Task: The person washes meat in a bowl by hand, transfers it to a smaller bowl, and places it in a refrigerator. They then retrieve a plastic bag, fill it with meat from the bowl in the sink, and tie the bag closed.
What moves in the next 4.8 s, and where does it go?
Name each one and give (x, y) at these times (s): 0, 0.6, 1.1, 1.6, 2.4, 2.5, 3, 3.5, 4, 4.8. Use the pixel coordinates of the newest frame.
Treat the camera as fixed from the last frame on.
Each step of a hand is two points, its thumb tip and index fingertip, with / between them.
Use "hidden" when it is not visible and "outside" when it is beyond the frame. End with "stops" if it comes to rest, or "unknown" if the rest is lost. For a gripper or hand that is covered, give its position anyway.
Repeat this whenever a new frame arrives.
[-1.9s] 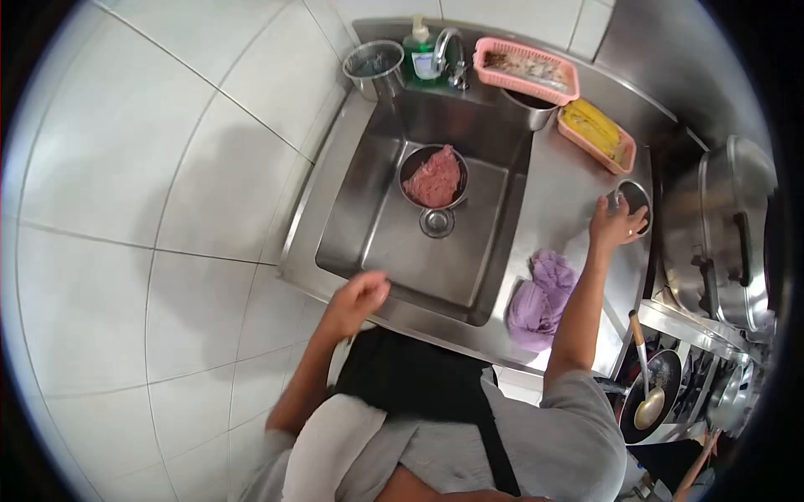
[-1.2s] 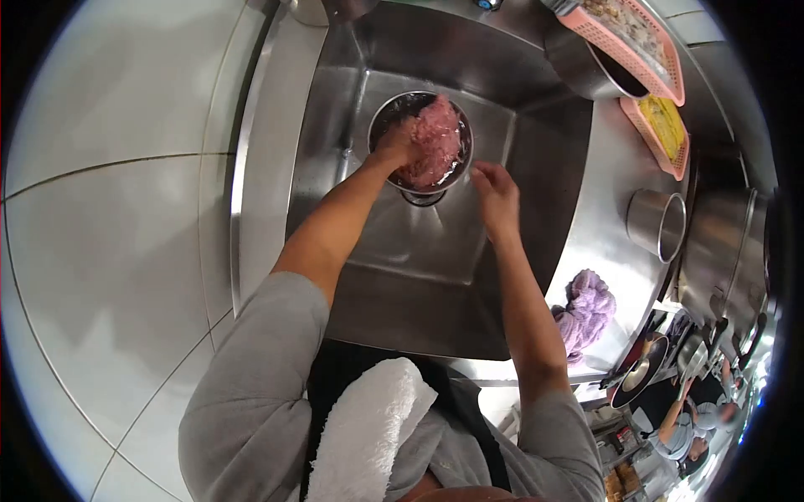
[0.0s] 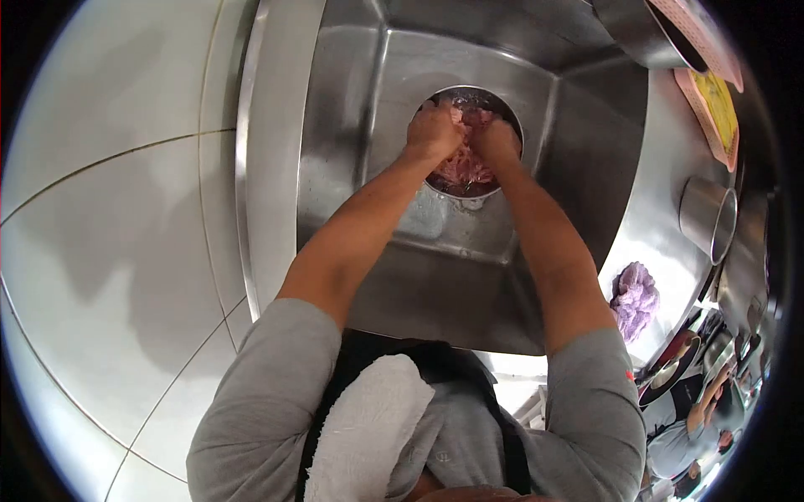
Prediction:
small steel bowl: (708, 218) (708, 218) (683, 236) (677, 244) stops
raw meat strips: (466, 148) (498, 159) (523, 185) (483, 151) (486, 151) (482, 148) (473, 137) (475, 144) (484, 150) (488, 144)
left hand: (458, 126)/(446, 111) (511, 122)/(513, 112) (723, 278)/(724, 262) (463, 159)/(463, 119) (473, 145)/(475, 126) (470, 156)/(471, 135) (463, 119)/(450, 118) (445, 121)/(445, 128) (485, 137)/(489, 130) (469, 137)/(456, 110)
right hand: (477, 118)/(489, 124) (670, 233)/(704, 233) (668, 271)/(682, 271) (621, 224)/(647, 211) (490, 155)/(475, 139) (482, 156)/(482, 139) (485, 150)/(489, 143) (487, 154)/(488, 147) (492, 162)/(497, 144) (486, 158)/(491, 146)

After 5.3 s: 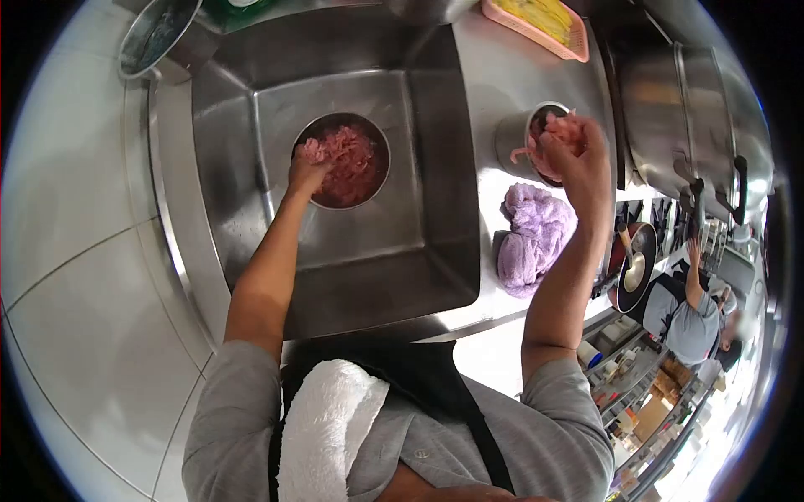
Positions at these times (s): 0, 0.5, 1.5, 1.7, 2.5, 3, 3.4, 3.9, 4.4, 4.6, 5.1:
raw meat strips: (343, 159) (330, 161) (327, 150) (331, 150) (379, 128) (360, 165) (360, 165) (337, 152) (354, 152) stops
left hand: (332, 161)/(314, 144) (336, 189)/(328, 173) (339, 151)/(339, 159) (340, 155)/(336, 164) (375, 116)/(383, 119) (592, 141)/(579, 145) (569, 143)/(570, 130) (362, 148)/(355, 130) (358, 143)/(349, 132) (357, 144)/(349, 133) (362, 149)/(354, 139)
right hand: (551, 135)/(563, 119) (359, 170)/(364, 153) (356, 150)/(359, 154) (361, 151)/(352, 156) (382, 137)/(384, 126) (612, 156)/(586, 141) (585, 144)/(587, 127) (436, 159)/(436, 136) (359, 157)/(358, 151) (354, 161)/(351, 150) (351, 169)/(353, 152)

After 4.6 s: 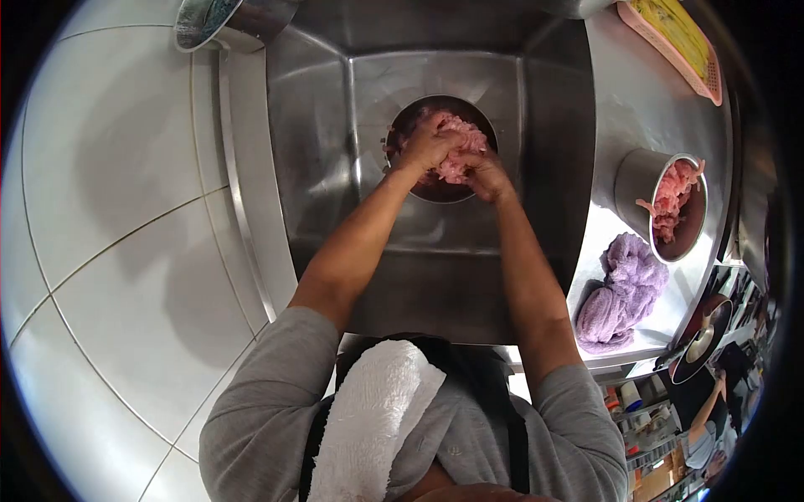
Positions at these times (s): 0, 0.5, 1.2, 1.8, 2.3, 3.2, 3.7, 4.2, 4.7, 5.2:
raw meat strips: (457, 147) (451, 145) (750, 268) (495, 204) (435, 142) (446, 145) (442, 156) (443, 157) (442, 154) (690, 239)
left hand: (460, 136)/(453, 120) (465, 143)/(458, 128) (731, 264)/(738, 230) (681, 224)/(685, 221) (472, 166)/(480, 139) (456, 127)/(453, 125) (441, 127)/(438, 126) (453, 150)/(455, 142) (446, 153)/(443, 139) (701, 238)/(707, 214)
right hand: (454, 156)/(453, 141) (450, 159)/(455, 140) (661, 274)/(658, 263) (717, 196)/(719, 177) (539, 196)/(539, 178) (465, 137)/(457, 140) (458, 144)/(446, 143) (445, 168)/(447, 156) (430, 163)/(437, 149) (445, 175)/(448, 154)

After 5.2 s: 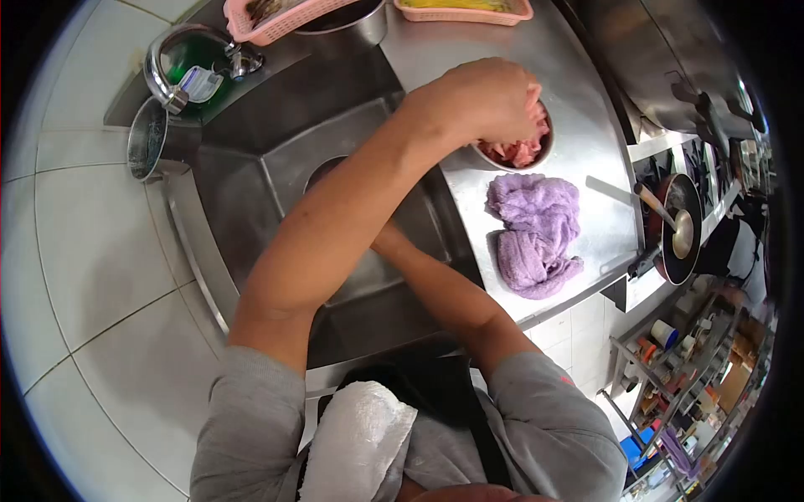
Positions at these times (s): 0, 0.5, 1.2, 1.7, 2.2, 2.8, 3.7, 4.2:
raw meat strips: (521, 132) (504, 126) (504, 126) (504, 126) (330, 203) (312, 187) (360, 123) (506, 132)
left hand: (515, 120)/(519, 100) (478, 121)/(479, 96) (341, 139)/(343, 135) (353, 165)/(353, 167) (362, 169)/(363, 168) (310, 170)/(323, 171) (334, 82)/(359, 93) (499, 84)/(501, 69)
right hand: (339, 214)/(338, 198) (568, 117)/(569, 103) (477, 159)/(483, 115) (373, 175)/(364, 185) (367, 174)/(365, 175) (321, 197)/(318, 182) (357, 176)/(371, 123) (565, 134)/(570, 110)

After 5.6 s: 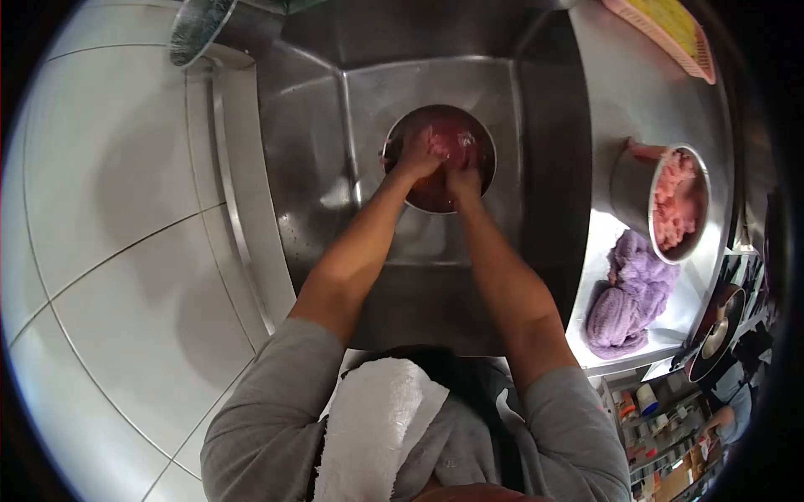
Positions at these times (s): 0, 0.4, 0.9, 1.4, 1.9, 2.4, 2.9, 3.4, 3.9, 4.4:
small steel bowl: (662, 200) (662, 200) (662, 200) (662, 200) (662, 200) (670, 194) (653, 232) (609, 469) outside (594, 501)
raw meat strips: (676, 201) (676, 201) (676, 201) (676, 201) (676, 201) (680, 208) (656, 231) (609, 468) (588, 501) (592, 500)
left hand: (446, 155)/(438, 136) (432, 146)/(425, 135) (435, 140)/(432, 132) (675, 210)/(670, 193) (655, 136)/(650, 126) (696, 218)/(700, 219) (485, 226)/(495, 198) (624, 498)/(641, 477) (599, 499)/(602, 501) outside
right hand: (448, 157)/(467, 150) (442, 161)/(461, 145) (421, 180)/(443, 143) (417, 180)/(430, 150) (485, 268)/(483, 242) (681, 244)/(669, 244) (665, 292)/(658, 290) (602, 476)/(599, 468) outside outside

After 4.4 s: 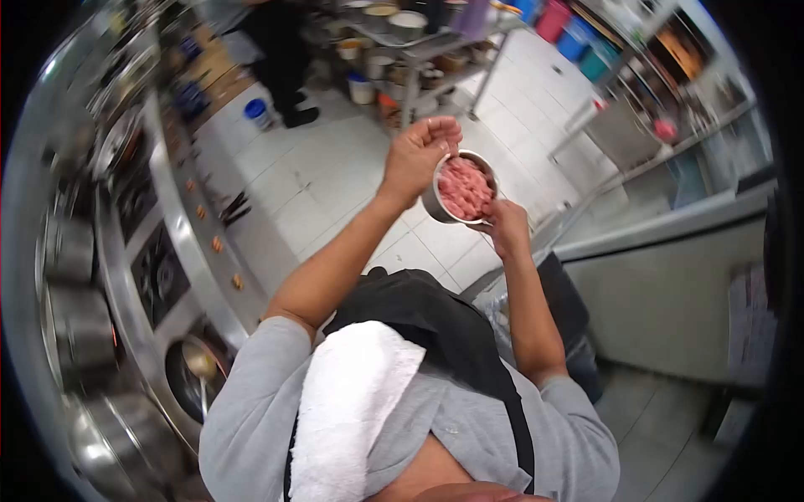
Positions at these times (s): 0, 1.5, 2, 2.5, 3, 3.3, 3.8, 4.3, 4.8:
small steel bowl: (461, 188) hidden (640, 229) hidden hidden hidden hidden hidden hidden
raw meat strips: (465, 187) hidden (642, 231) hidden hidden hidden hidden hidden hidden
glass refrigerator door: (653, 195) hidden (682, 62) (668, 56) (665, 91) hidden hidden hidden hidden

